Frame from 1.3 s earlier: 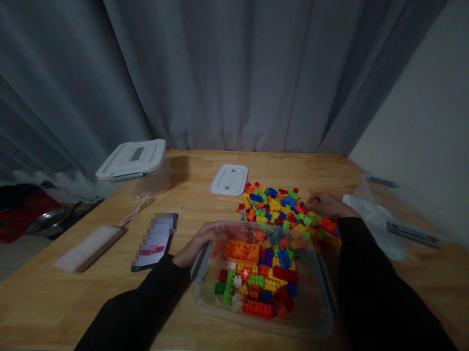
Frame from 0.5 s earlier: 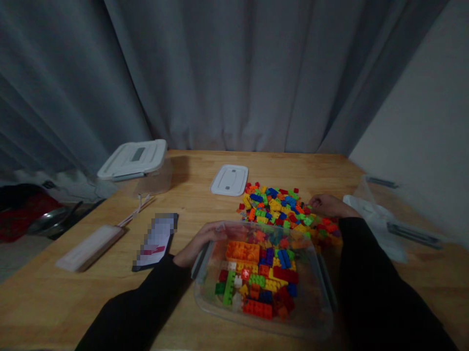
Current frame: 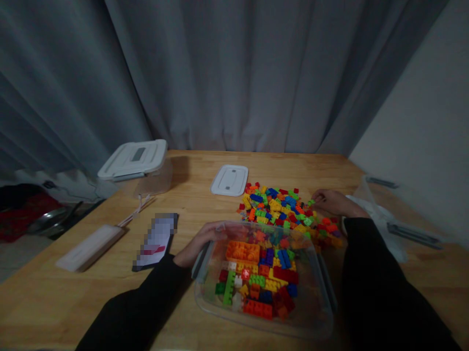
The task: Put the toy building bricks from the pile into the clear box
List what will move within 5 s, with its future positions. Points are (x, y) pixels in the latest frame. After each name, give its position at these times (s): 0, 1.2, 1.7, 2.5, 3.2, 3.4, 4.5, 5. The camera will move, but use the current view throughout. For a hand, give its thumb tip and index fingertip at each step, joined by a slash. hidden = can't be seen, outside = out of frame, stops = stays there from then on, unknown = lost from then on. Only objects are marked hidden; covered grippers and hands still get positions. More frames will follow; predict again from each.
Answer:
light green toy brick: (311, 203) (266, 257) (263, 251) hidden hidden (262, 248) stops
right hand: (313, 207)/(314, 203) (274, 258)/(268, 256) (271, 247)/(266, 252) (273, 248)/(269, 253) (274, 250)/(273, 258) (272, 256)/(275, 263) (310, 213)/(308, 215) (305, 215)/(307, 217)

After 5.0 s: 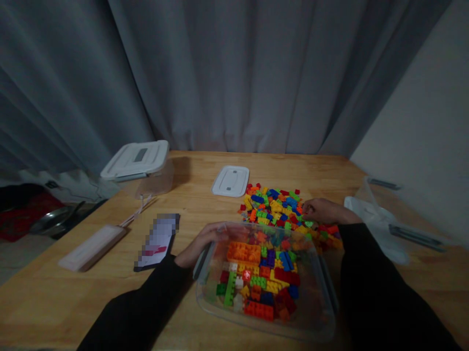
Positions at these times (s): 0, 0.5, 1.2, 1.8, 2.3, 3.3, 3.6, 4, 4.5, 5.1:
small light green toy brick: hidden hidden hidden hidden (298, 213) (266, 258) stops
right hand: (306, 216)/(308, 218) (309, 216)/(310, 218) (309, 216)/(309, 217) (313, 216)/(309, 216) (302, 216)/(297, 211) (268, 258)/(265, 261) (268, 257)/(265, 261) (268, 258)/(263, 262) (269, 257)/(265, 258) (267, 261)/(267, 260)

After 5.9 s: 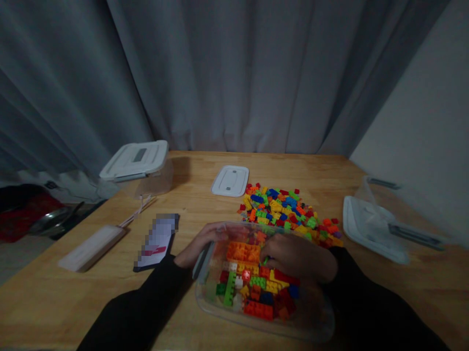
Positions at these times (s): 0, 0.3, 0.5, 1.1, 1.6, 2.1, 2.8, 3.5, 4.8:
small light green toy brick: (265, 260) (263, 260) (263, 259) (263, 264) (262, 272) stops
right hand: (269, 263)/(269, 267) (269, 262)/(265, 257) (269, 262)/(270, 260) (269, 268)/(269, 264) (268, 277)/(268, 265) (275, 259)/(268, 265) (268, 252)/(267, 259) (267, 241)/(263, 245) (307, 205)/(305, 206)

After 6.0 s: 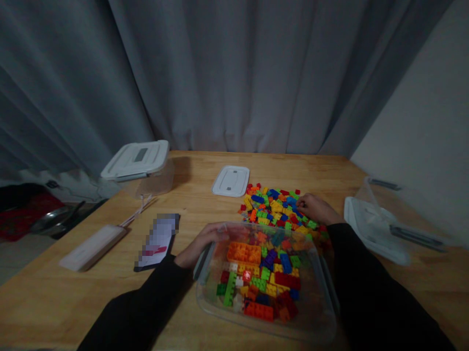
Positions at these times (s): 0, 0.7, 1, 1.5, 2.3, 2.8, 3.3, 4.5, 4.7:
light blue toy brick: (300, 204) (296, 202) (292, 200) (273, 236) (282, 301) stops
right hand: (299, 209)/(298, 209) (299, 204)/(300, 205) (295, 201)/(296, 201) (281, 239)/(279, 238) (287, 217)/(286, 219) (314, 199)/(311, 202) (306, 211)/(307, 214) stops

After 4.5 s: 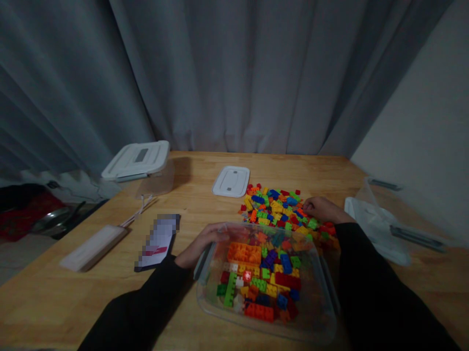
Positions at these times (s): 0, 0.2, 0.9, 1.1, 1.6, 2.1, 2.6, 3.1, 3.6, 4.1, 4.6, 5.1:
red-orange toy brick: (301, 211) (301, 211) (301, 211) (301, 211) (301, 211) (301, 211) (301, 211) (301, 211) (303, 208) (304, 203) (284, 226) (286, 284)
right hand: (307, 212)/(307, 214) (306, 211)/(307, 215) (308, 209)/(307, 213) (308, 208)/(309, 212) (308, 208)/(308, 212) (305, 212)/(306, 211) (308, 211)/(305, 209) (305, 209)/(305, 209) (304, 213)/(303, 212) (307, 205)/(303, 202) (290, 234)/(281, 220) (292, 287)/(285, 284)

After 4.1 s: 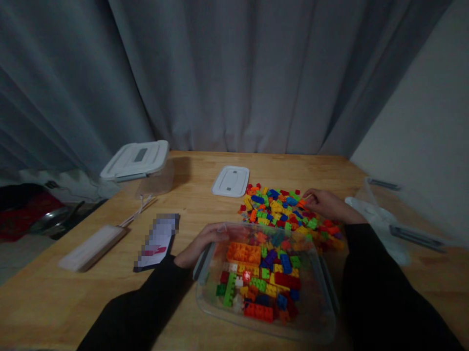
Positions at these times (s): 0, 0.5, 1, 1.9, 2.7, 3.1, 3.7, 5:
red-orange toy brick: (303, 203) (284, 226) (285, 284) (282, 290) (287, 292) stops
right hand: (307, 204)/(303, 202) (289, 234)/(281, 220) (292, 287)/(285, 284) (292, 289)/(289, 289) (333, 200)/(332, 200) (331, 216)/(336, 223) (315, 213)/(316, 213) (321, 212)/(319, 213)

